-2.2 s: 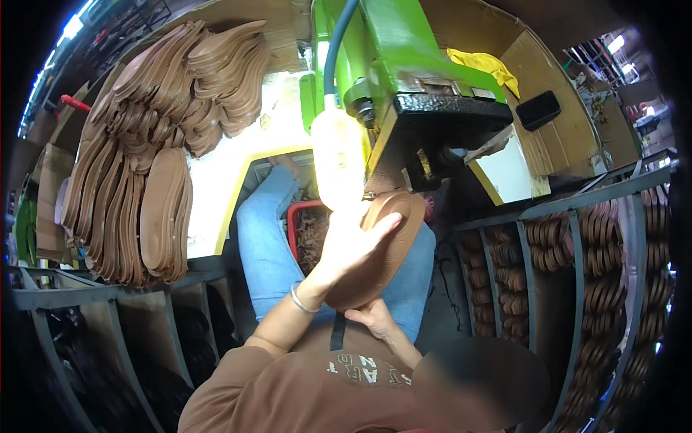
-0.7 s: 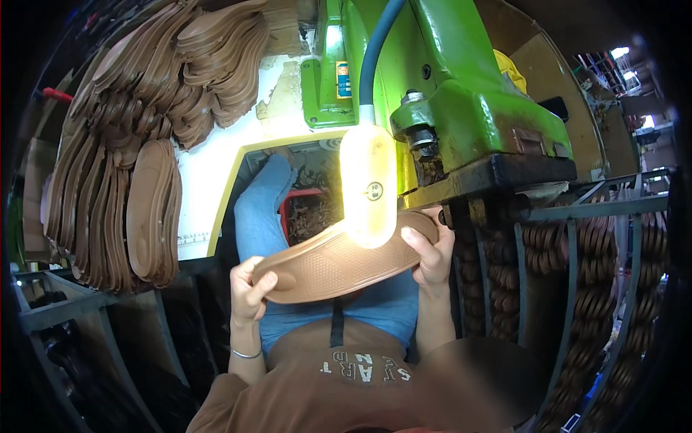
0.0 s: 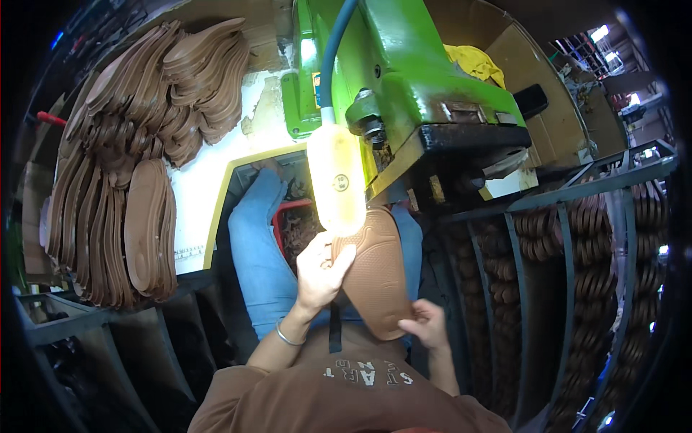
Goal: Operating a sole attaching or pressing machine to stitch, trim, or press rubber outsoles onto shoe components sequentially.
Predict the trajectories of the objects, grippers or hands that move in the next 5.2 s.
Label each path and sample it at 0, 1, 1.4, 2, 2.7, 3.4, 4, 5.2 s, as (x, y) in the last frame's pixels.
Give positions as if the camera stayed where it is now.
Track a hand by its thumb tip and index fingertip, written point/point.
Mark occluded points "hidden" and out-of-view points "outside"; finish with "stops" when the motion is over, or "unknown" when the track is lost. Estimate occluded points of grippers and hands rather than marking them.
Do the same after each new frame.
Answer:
bunch of brown rubber soles: (374, 273) (332, 240) (342, 264) (395, 257) (342, 256) (463, 100) (447, 74) hidden
bunch of brown rubber soles: (148, 225) (148, 225) (148, 225) (148, 225) (148, 225) (155, 221) (196, 248) (417, 253)
left hand: (354, 248)/(349, 232) (273, 238)/(271, 221) (317, 289)/(312, 276) (366, 234)/(360, 218) (290, 297)/(282, 290) (153, 263)/(133, 263) (174, 294)/(116, 258) (381, 241)/(378, 224)
right hand: (400, 321)/(402, 309) (407, 206)/(409, 185) (364, 220)/(370, 201) (429, 283)/(432, 273) (363, 218)/(384, 185) (455, 109)/(463, 106) (342, 247)/(332, 247) (458, 274)/(463, 253)

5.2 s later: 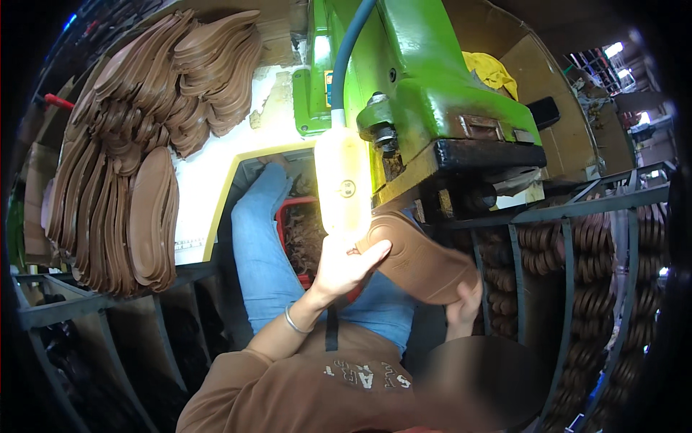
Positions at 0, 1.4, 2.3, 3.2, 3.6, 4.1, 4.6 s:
bunch of brown rubber soles: (417, 260) (337, 242) (379, 277) (407, 266) (409, 239) (408, 245) (337, 248)
left hand: (382, 247)/(380, 229) (283, 233)/(278, 216) (373, 238)/(370, 231) (367, 238)/(366, 234) (355, 241)/(357, 231) (355, 242)/(352, 231) (275, 251)/(272, 234)
right hand: (458, 284)/(464, 262) (422, 217)/(429, 198) (370, 330)/(369, 313) (442, 299)/(438, 288) (470, 226)/(470, 221) (472, 240)/(469, 237) (406, 217)/(407, 202)

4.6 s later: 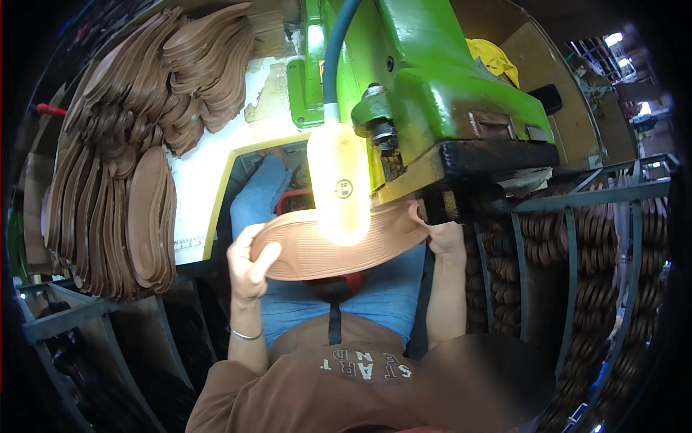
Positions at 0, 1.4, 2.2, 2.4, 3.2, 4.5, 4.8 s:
bunch of brown rubber soles: (339, 242) (410, 230) (335, 244) (327, 255) (488, 84) hidden hidden
bunch of brown rubber soles: (150, 215) (150, 215) (150, 215) (150, 215) (152, 210) (388, 264) (395, 265)
left hand: (277, 245)/(274, 228) (364, 224)/(348, 214) (264, 234)/(262, 233) (269, 265)/(257, 270) (159, 258)/(133, 252) (380, 237)/(372, 213) (394, 259)/(369, 222)
right hand: (410, 209)/(410, 193) (480, 222)/(476, 214) (411, 213)/(413, 195) (380, 219)/(391, 192) (507, 139)/(516, 132) (387, 315)/(386, 295) (379, 316)/(380, 297)

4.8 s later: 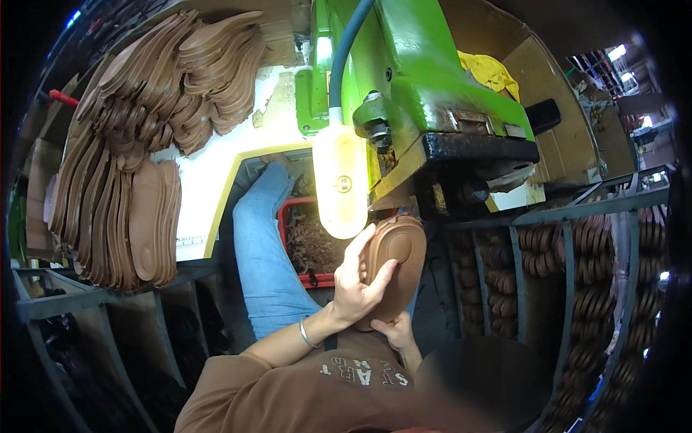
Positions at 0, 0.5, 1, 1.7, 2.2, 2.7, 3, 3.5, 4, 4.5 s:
bunch of brown rubber soles: (391, 271) (385, 273) (421, 253) (342, 246) (344, 268) (358, 260) (379, 245) (344, 251) (345, 267) (395, 269)
left hand: (389, 264)/(366, 227) (375, 239)/(371, 229) (383, 244)/(373, 218) (278, 251)/(276, 232) (350, 253)/(349, 234) (376, 245)/(367, 227) (347, 256)/(338, 242) (299, 253)/(288, 250) (354, 238)/(350, 226) (362, 244)/(360, 225)
right hand: (374, 322)/(376, 304) (372, 327)/(371, 310) (463, 278)/(469, 266) (423, 229)/(428, 210) (382, 220)/(387, 205) (416, 221)/(421, 209) (464, 222)/(460, 213) (425, 230)/(433, 232) (374, 224)/(383, 208) (428, 314)/(430, 301)

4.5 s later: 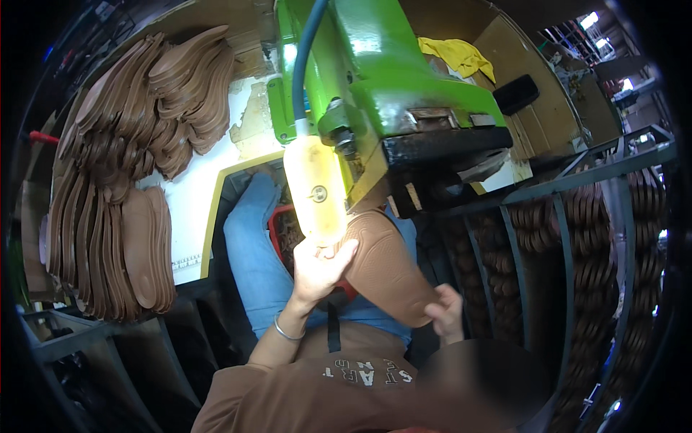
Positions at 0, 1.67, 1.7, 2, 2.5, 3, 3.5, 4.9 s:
bunch of brown rubber soles: (387, 267) (513, 121) (512, 118) (468, 123) (456, 86) (434, 63) hidden hidden
bunch of brown rubber soles: (145, 247) (143, 245) (144, 243) (150, 240) (196, 247) (372, 270) (391, 262) (392, 225)
left hand: (352, 246)/(348, 228) (159, 280)/(140, 280) (160, 278)/(141, 278) (161, 275)/(140, 277) (183, 296)/(129, 265) (381, 246)/(375, 234) (368, 241)/(366, 227) (356, 241)/(351, 225)
right hand: (428, 306)/(428, 293) (534, 178)/(543, 177) (519, 164)/(529, 163) (461, 147)/(470, 147) (425, 118)/(445, 113) (355, 306)/(356, 288) (421, 294)/(423, 278) (465, 174)/(469, 154)

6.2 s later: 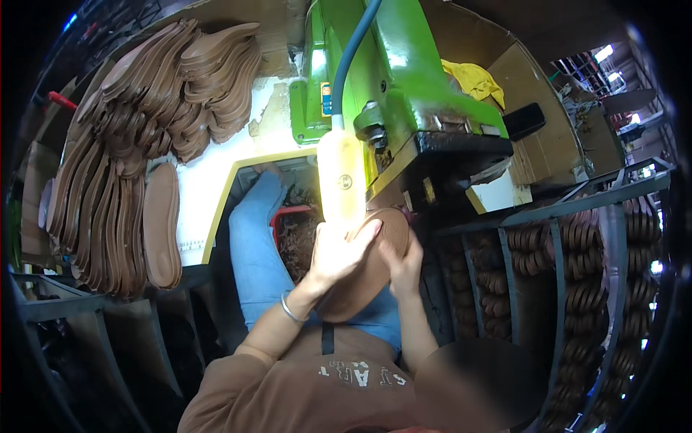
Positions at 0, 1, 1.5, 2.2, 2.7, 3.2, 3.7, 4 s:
bunch of brown rubber soles: (365, 266) (398, 242) (327, 252) (371, 262) (409, 262) (340, 238) (401, 233) (489, 168)
left hand: (376, 227)/(371, 226) (346, 246)/(342, 227) (264, 253)/(261, 242) (381, 240)/(376, 226) (384, 246)/(378, 226) (289, 239)/(283, 214) (355, 253)/(350, 230) (248, 229)/(227, 207)
right hand: (375, 251)/(382, 231) (463, 220)/(463, 209) (395, 223)/(397, 200) (372, 275)/(384, 257) (456, 280)/(460, 272) (416, 218)/(424, 210) (434, 232)/(441, 218) (495, 176)/(493, 168)

